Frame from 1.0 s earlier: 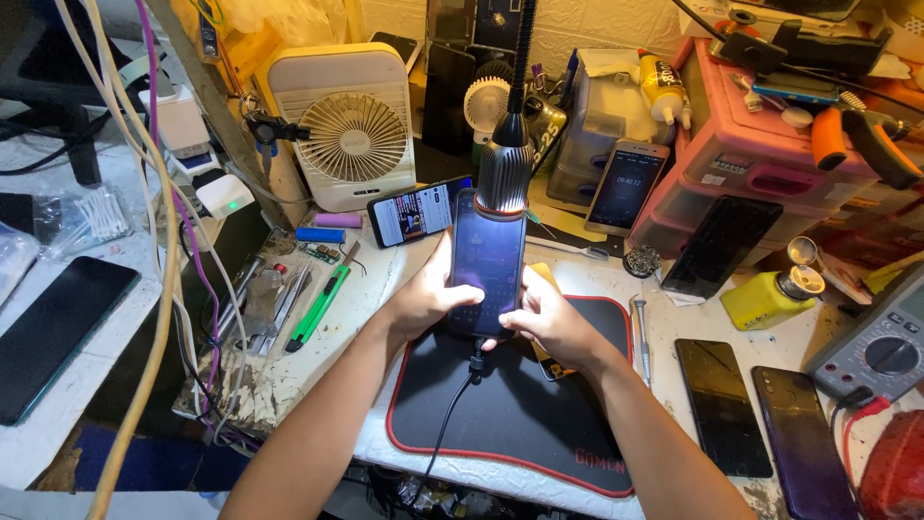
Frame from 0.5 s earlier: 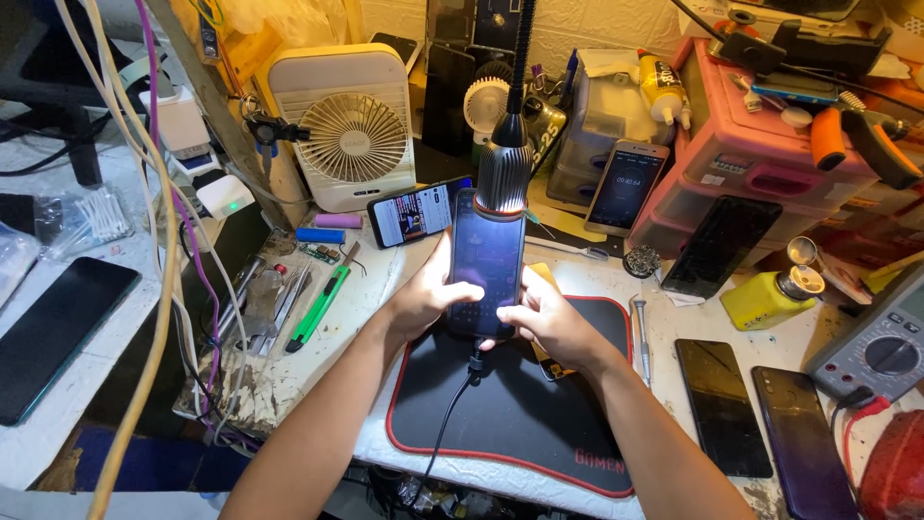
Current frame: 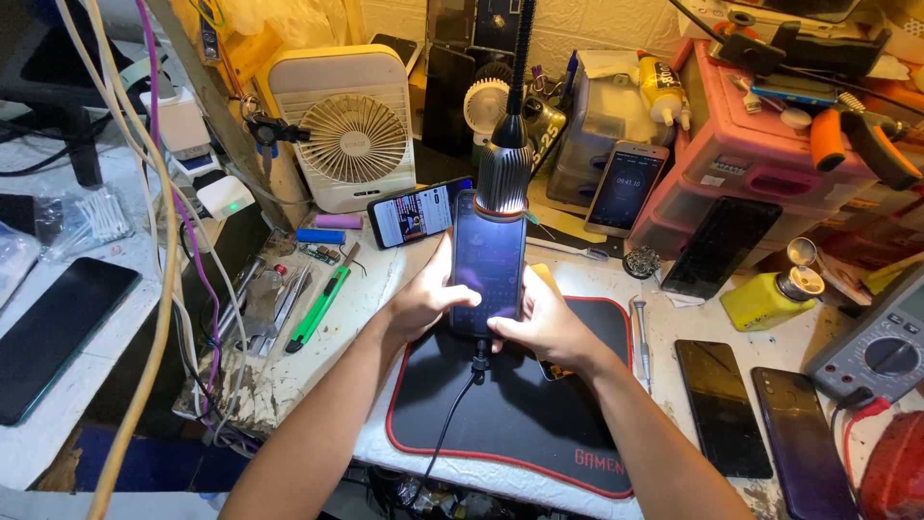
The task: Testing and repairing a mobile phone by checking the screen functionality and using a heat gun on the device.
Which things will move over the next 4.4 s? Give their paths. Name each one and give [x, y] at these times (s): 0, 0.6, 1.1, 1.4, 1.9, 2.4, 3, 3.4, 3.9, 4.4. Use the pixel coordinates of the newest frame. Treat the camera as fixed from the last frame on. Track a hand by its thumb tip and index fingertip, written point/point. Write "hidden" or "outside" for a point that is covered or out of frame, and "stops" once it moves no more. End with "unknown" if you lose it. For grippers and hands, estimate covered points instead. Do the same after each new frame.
left hand: [489, 303]/[465, 214] [488, 314]/[462, 218] [483, 316]/[467, 218] [478, 313]/[467, 219] [479, 312]/[466, 218] [479, 312]/[467, 217] [478, 312]/[470, 217] [478, 308]/[468, 215] [474, 256]/[497, 245] [469, 251]/[493, 254]
right hand: [492, 327]/[484, 274] [488, 311]/[482, 265] [489, 298]/[480, 264] [502, 282]/[484, 259] [489, 297]/[480, 267] [498, 283]/[483, 265] [488, 301]/[482, 270] [488, 303]/[480, 273] [488, 310]/[478, 275] [488, 317]/[473, 274]

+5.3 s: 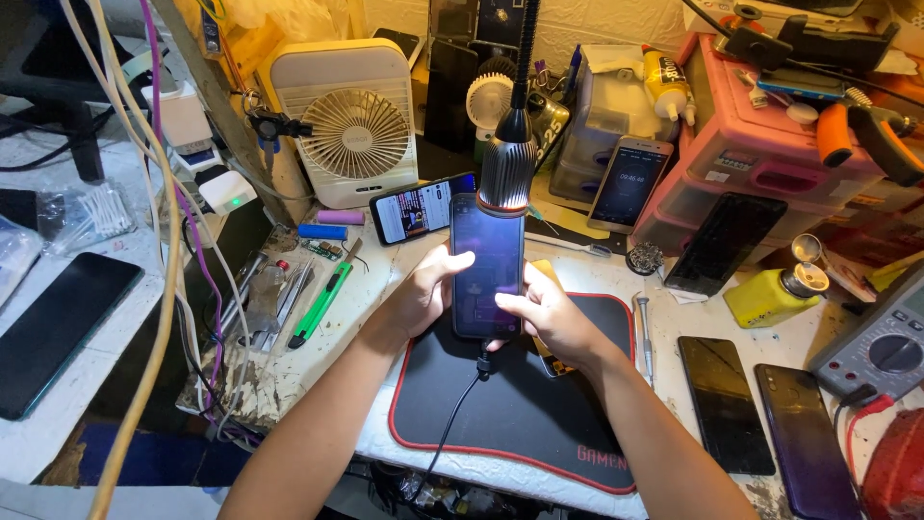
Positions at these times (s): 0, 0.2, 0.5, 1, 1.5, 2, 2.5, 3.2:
left hand: [499, 238]/[473, 253] [502, 241]/[477, 251] [507, 271]/[496, 253] [469, 292]/[479, 262] [474, 299]/[480, 272] [478, 298]/[483, 268] [481, 295]/[485, 262] [492, 296]/[497, 264]

